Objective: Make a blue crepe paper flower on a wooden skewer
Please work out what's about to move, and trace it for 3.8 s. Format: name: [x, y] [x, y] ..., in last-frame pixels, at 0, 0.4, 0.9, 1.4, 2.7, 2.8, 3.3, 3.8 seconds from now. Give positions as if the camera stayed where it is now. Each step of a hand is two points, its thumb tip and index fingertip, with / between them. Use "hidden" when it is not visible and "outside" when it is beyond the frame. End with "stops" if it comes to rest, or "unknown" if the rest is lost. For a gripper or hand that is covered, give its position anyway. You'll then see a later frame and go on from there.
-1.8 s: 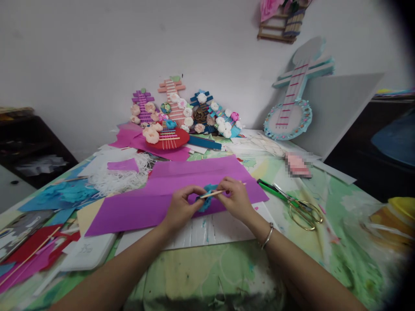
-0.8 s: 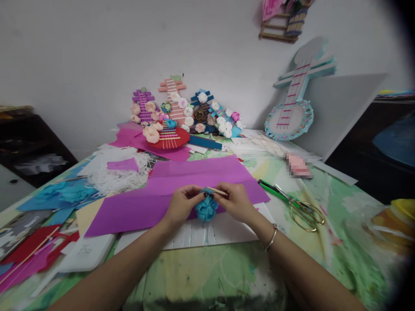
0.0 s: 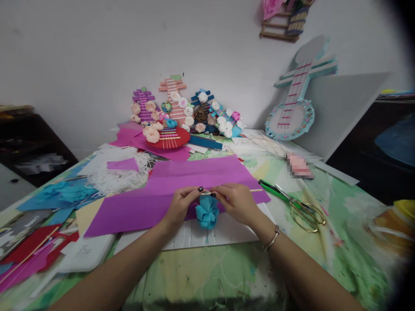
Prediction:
blue crepe paper flower: [207, 212] [204, 212] [208, 212] [207, 210] [207, 201] stops
wooden skewer: [228, 192] [229, 192] [228, 194] [226, 193] [228, 190] [228, 190] [227, 190] [236, 186]
left hand: [204, 191]/[208, 193] [208, 196]/[207, 195] [208, 199]/[210, 194] [209, 202]/[210, 196] [206, 198]/[210, 196] stops
right hand: [215, 194]/[209, 192] [212, 195]/[211, 193] [213, 193]/[221, 200] [210, 196]/[218, 197] [211, 195]/[215, 196] [211, 195]/[215, 196] [215, 193]/[214, 194] [260, 163]/[257, 160]

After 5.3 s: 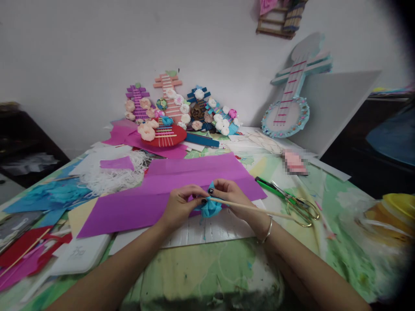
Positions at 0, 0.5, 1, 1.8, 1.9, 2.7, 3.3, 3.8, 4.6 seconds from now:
wooden skewer: [243, 206] [228, 185] stops
left hand: [207, 198]/[208, 197] [207, 196]/[206, 191] [207, 196]/[204, 192] [204, 193]/[203, 192] [204, 194]/[203, 192] [205, 197]/[203, 193] [199, 199]/[200, 191] [203, 194]/[199, 191] [207, 196]/[204, 196]

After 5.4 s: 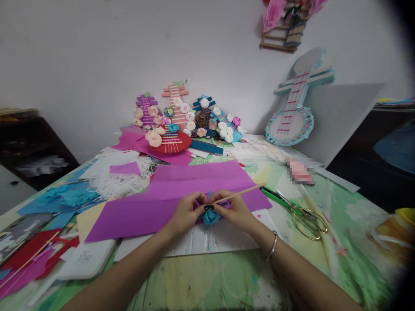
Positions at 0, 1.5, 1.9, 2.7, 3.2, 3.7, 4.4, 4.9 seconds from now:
wooden skewer: [233, 195] [233, 195] [233, 195] [232, 194] [234, 187] [258, 178] [240, 187] [218, 189]
left hand: [210, 205]/[206, 206] [207, 203]/[204, 205] [206, 205]/[204, 204] [209, 206]/[204, 207] [211, 205]/[206, 206] [215, 209]/[206, 208] [214, 213]/[207, 209] [214, 215]/[209, 210]
right hand: [211, 204]/[210, 204] [213, 202]/[211, 202] [213, 202]/[211, 201] [213, 202]/[211, 202] [218, 195]/[218, 204] [245, 179]/[243, 159] [235, 183]/[228, 177] [214, 205]/[215, 202]

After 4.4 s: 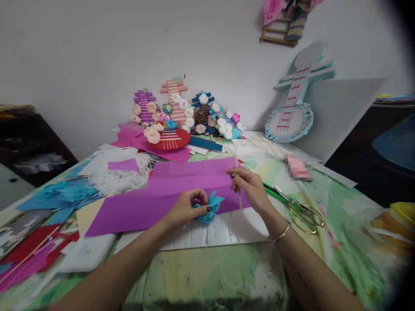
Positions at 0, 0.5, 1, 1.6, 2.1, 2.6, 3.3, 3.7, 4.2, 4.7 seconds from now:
wooden skewer: [238, 183] [216, 185] [214, 186] [212, 188] [214, 188] [215, 188] [226, 192] stops
left hand: [212, 209]/[205, 205] [212, 210]/[207, 205] [211, 205]/[206, 194] [210, 203]/[203, 195] [209, 202]/[207, 195] [209, 201]/[205, 195] [208, 197]/[208, 194] [204, 188]/[209, 194] [207, 193]/[208, 193] [203, 187]/[201, 195]
right hand: [234, 179]/[227, 174] [213, 200]/[214, 198] [211, 198]/[214, 200] [210, 204]/[211, 202] [214, 204]/[217, 203] [214, 203]/[216, 203] [222, 193]/[216, 194] [221, 192]/[214, 192] [222, 191]/[215, 192] [219, 191]/[215, 192]

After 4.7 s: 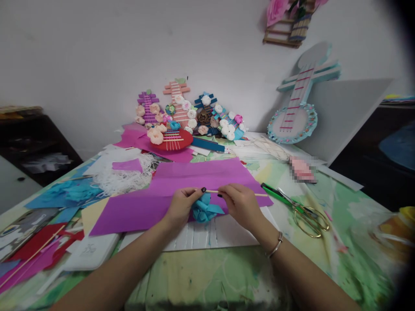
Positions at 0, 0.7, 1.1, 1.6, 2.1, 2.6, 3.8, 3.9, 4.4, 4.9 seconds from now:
blue crepe paper flower: [205, 208] [210, 208] [211, 210] [212, 210] [212, 210] [211, 202] stops
left hand: [206, 188]/[204, 196] [208, 194]/[209, 192] [211, 199]/[212, 194] [211, 203]/[214, 196] [212, 200]/[214, 196] [210, 200]/[211, 194] [208, 202]/[211, 198] [208, 201]/[211, 197] [208, 199]/[210, 196] [208, 201]/[214, 200]
right hand: [222, 192]/[218, 193] [223, 193]/[220, 195] [219, 193]/[221, 197] [215, 196]/[224, 200] [216, 197]/[222, 195] [217, 194]/[226, 194] [217, 197]/[223, 197] [215, 197]/[221, 199] [214, 195]/[217, 196] [215, 197]/[216, 197]

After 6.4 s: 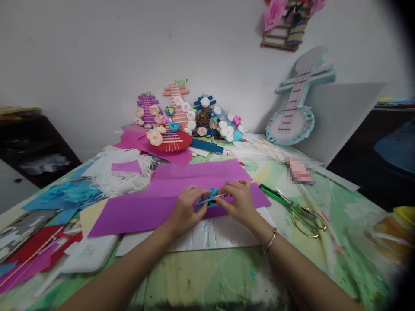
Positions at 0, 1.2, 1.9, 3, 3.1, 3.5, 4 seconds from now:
wooden skewer: [227, 193] [225, 191] [226, 191] [224, 183] [221, 178] [224, 177] [224, 175]
left hand: [206, 202]/[212, 195] [208, 200]/[210, 196] [209, 203]/[210, 200] [207, 199]/[207, 194] [206, 196]/[205, 191] stops
right hand: [216, 195]/[220, 198] [215, 194]/[216, 196] [214, 197]/[215, 198] [221, 192]/[218, 187] [222, 191]/[219, 192] [211, 198]/[213, 200] [214, 200]/[215, 201]

